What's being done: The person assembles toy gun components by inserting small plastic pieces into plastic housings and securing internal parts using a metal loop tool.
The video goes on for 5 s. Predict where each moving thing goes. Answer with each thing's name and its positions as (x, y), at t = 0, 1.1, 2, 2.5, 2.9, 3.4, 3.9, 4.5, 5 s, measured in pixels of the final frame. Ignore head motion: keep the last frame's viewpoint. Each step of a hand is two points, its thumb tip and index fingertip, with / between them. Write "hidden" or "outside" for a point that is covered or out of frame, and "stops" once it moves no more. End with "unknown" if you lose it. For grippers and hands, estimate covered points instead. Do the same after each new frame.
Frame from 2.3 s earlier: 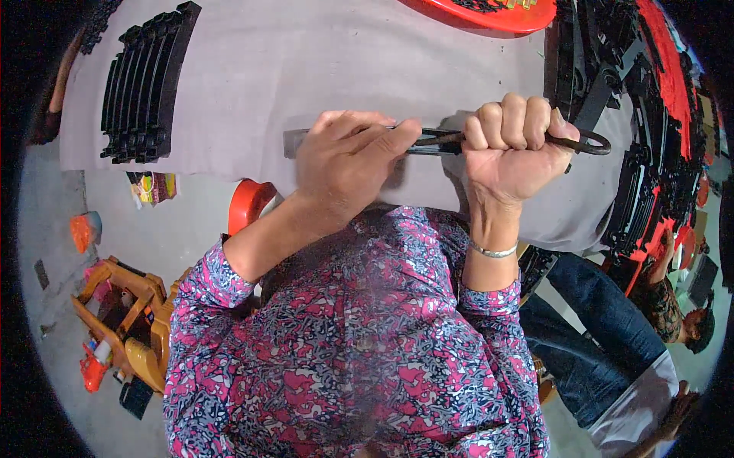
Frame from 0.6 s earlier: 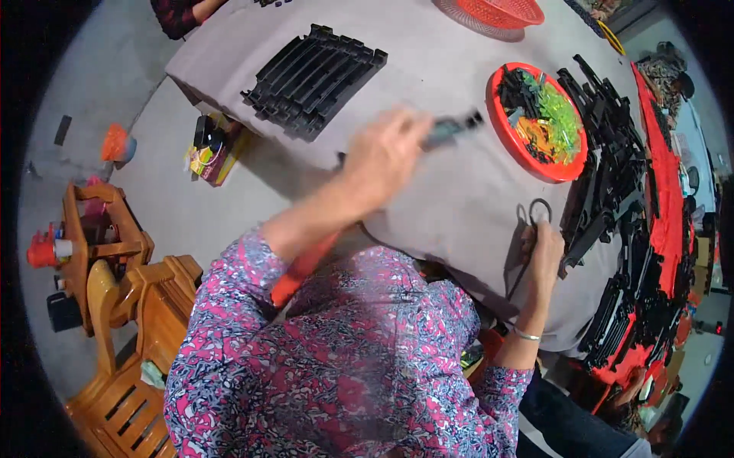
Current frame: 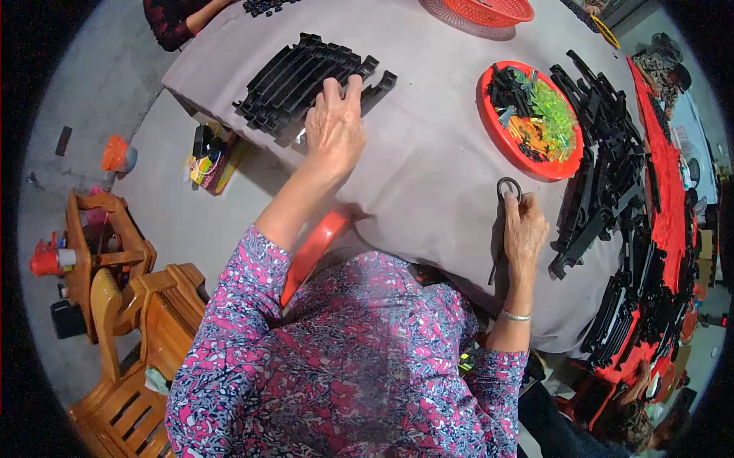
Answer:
long black plastic housing: (346, 111) (279, 74) (295, 78) stops
metal loop tool: (505, 229) (530, 231) stops
long black plastic housing: hidden (579, 203) (552, 219) (458, 211) (457, 213) (467, 221) (475, 222) stops
left hand: (350, 115)/(354, 83) (284, 74)/(287, 49) (442, 196)/(466, 163) (437, 208)/(457, 191) (435, 203)/(455, 191) (438, 213)/(453, 198) (452, 222)/(466, 204) (452, 225)/(467, 210) (454, 231)/(469, 212)
right hand: (512, 192)/(518, 208) (522, 208)/(529, 210) (546, 242)/(559, 237) (502, 233)/(511, 221) (502, 222)/(514, 226) (521, 239)/(528, 233) (556, 165)/(559, 165) (543, 139)/(551, 142) (523, 227)/(521, 216)

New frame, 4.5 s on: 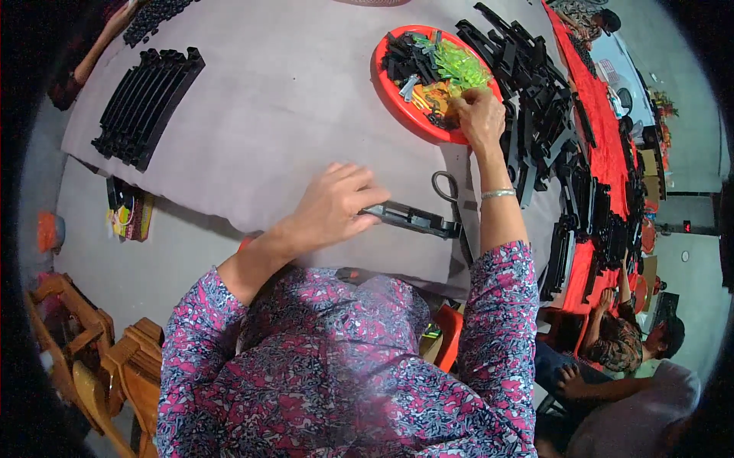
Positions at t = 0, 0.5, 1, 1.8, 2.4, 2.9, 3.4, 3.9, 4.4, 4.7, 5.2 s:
metal loop tool: (458, 218) (458, 218) (458, 218) (458, 218) (458, 218) (458, 218) (458, 218) (458, 218) (458, 213) (461, 215) (532, 213)
small translucent green plastic piece: hidden (436, 197) (404, 212) (396, 209) (396, 203) (393, 202) (386, 204) (388, 206) (389, 208) stops
left hand: (370, 217)/(382, 198) (374, 222)/(384, 200) (375, 224)/(386, 200) (384, 223)/(392, 199) (377, 219)/(393, 192) (377, 215)/(392, 192) (377, 217)/(392, 192) (376, 211)/(389, 192) (362, 216)/(382, 192) (363, 220)/(382, 194) (367, 224)/(385, 198)
right hand: (456, 98)/(466, 99) (447, 203)/(443, 191) (427, 225)/(420, 209) (413, 212)/(415, 212) (398, 215)/(413, 200) (398, 222)/(404, 203) (397, 223)/(396, 204) (388, 225)/(392, 216) (440, 174)/(454, 160) (441, 172)/(445, 167) (602, 188)/(550, 208)

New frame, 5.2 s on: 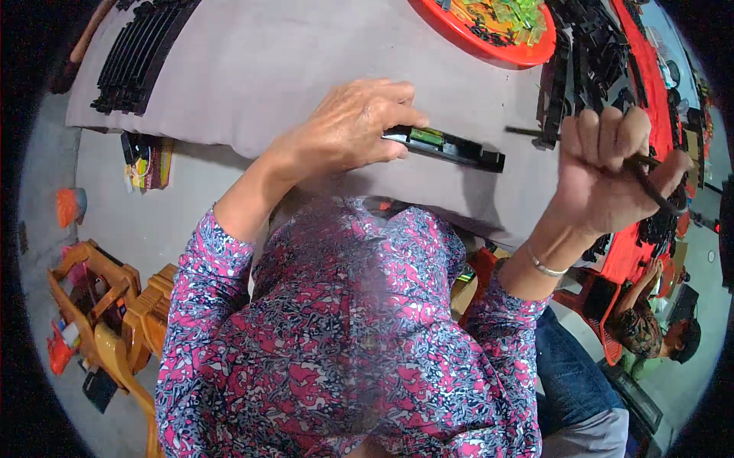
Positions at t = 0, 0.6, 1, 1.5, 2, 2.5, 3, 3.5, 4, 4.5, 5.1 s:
metal loop tool: (602, 155) (501, 140) (487, 145) (505, 133) (516, 140) (513, 120) (485, 119) stops
long black plastic housing: (421, 140) (415, 141) (414, 142) (418, 145) (417, 145) (424, 153) stops
small translucent green plastic piece: (427, 136) (425, 140) (423, 140) (426, 141) (423, 140) (426, 147) (422, 154) (425, 155) (427, 153) stops
small dark grey plastic piece: hidden hidden hidden hidden hidden hidden hidden hidden hidden (488, 54) (452, 100)
left hand: (397, 150)/(418, 120) (406, 158)/(417, 123) (400, 154)/(414, 133) (402, 161)/(412, 133) (403, 161)/(412, 130) (400, 167)/(410, 140) (400, 173)/(410, 148) (404, 175)/(416, 149) (404, 171)/(413, 145) (408, 162)/(424, 122) (437, 109)/(450, 76)
right hand: (679, 146)/(623, 153) (568, 107)/(527, 147) (519, 119)/(499, 157) (547, 103)/(515, 145) (563, 107)/(531, 151) (497, 83)/(487, 105) (483, 50)/(486, 53) (478, 28)/(480, 24) outside/(456, 9) (489, 50)/(479, 53) (463, 104)/(468, 102)

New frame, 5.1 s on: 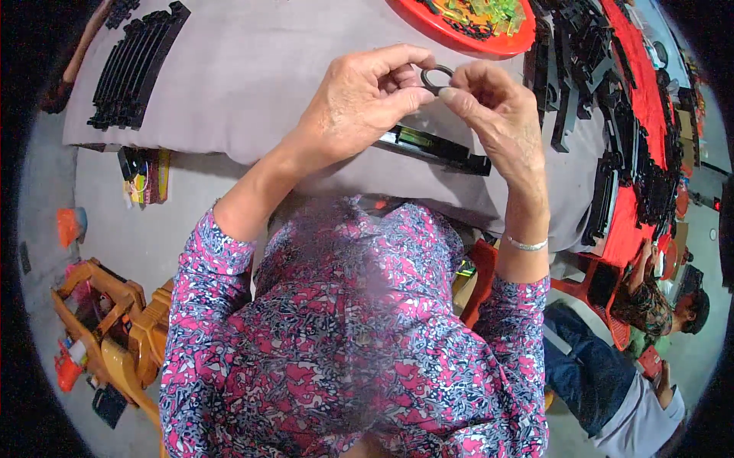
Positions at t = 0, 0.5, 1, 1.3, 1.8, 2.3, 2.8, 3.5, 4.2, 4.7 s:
metal loop tool: (473, 114) (473, 114) (473, 114) (473, 114) (473, 114) (473, 114) (473, 114) (473, 114) (470, 107) (550, 140)
long black plastic housing: (411, 140) (411, 140) (403, 138) (404, 140) (400, 142) (406, 141) (417, 144) (418, 143) (426, 144) (427, 143)
small dark grey plastic piece: (437, 92) (465, 114) (432, 146) (421, 143) (420, 145) (436, 145) (434, 145) hidden hidden hidden
left hand: (423, 100)/(433, 69) (431, 120)/(462, 96) (391, 151)/(420, 101) (396, 150)/(422, 103) (397, 157)/(423, 105) (386, 162)/(423, 143) (394, 172)/(427, 156) (396, 174)/(431, 158) (412, 181)/(442, 152) (415, 177)/(439, 151)
right hand: (447, 95)/(453, 93) (469, 111)/(461, 113) (453, 146)/(452, 146) (443, 145)/(443, 145) (445, 144)/(449, 143) (452, 144)/(456, 141) (452, 149)/(456, 140) (436, 164)/(440, 144) (442, 93)/(454, 83) (623, 132)/(582, 156)

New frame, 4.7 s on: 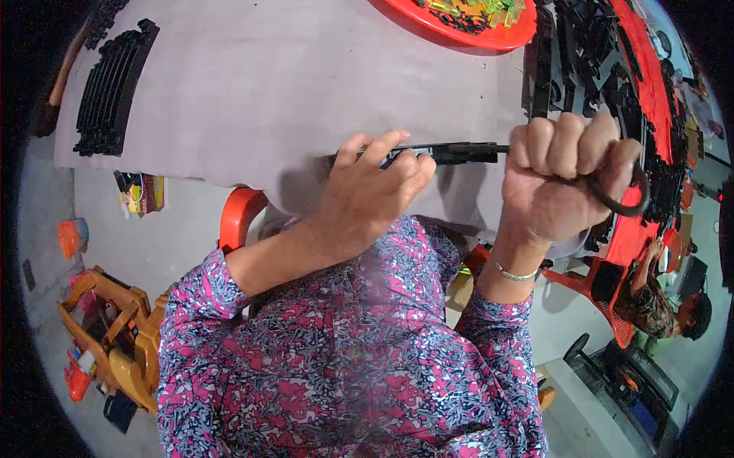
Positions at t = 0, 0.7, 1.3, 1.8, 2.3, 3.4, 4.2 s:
metal loop tool: (550, 160) (522, 159) (510, 157) (497, 161) (499, 167) (511, 153) (515, 151)
left hand: (403, 190)/(428, 161) (402, 187)/(428, 164) (413, 188)/(421, 172) (416, 189)/(422, 175) (415, 184)/(420, 175) (405, 184)/(421, 163) (401, 187)/(420, 166)
right hand: (637, 150)/(588, 175) (608, 145)/(556, 171) (551, 143)/(526, 172) (529, 155)/(518, 177) (521, 159)/(511, 181) (558, 138)/(529, 166) (567, 142)/(534, 163)

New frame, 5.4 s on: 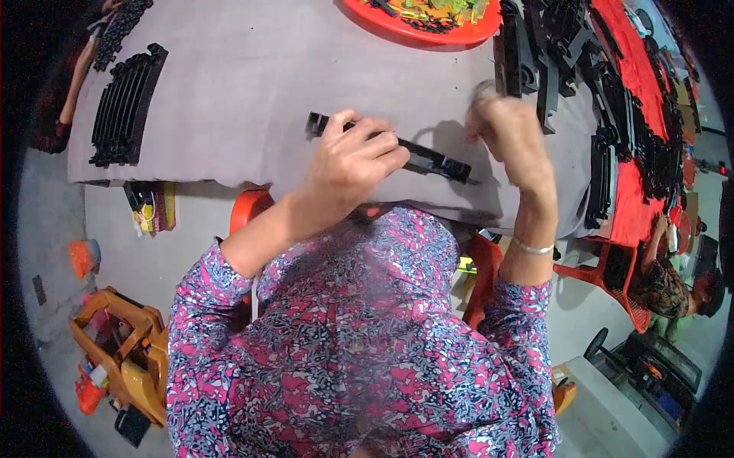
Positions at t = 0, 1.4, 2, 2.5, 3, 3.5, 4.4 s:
metal loop tool: (482, 128) (496, 125) (489, 132) (488, 133) (481, 127) (483, 119) (454, 127)
long black plastic housing: (392, 149) (390, 142) (392, 149) (393, 150) (390, 151) (394, 146) (366, 128)
left hand: (390, 166)/(397, 157) (376, 168)/(394, 144) (371, 167)/(390, 152) (373, 169)/(391, 153) (374, 171)/(390, 153) (378, 160)/(394, 146) (342, 152)/(345, 102)
right hand: (489, 104)/(483, 127) (556, 78)/(530, 125) (542, 84)/(521, 130) (540, 83)/(519, 130) (524, 84)/(504, 127) (530, 85)/(501, 121) (464, 98)/(469, 103)

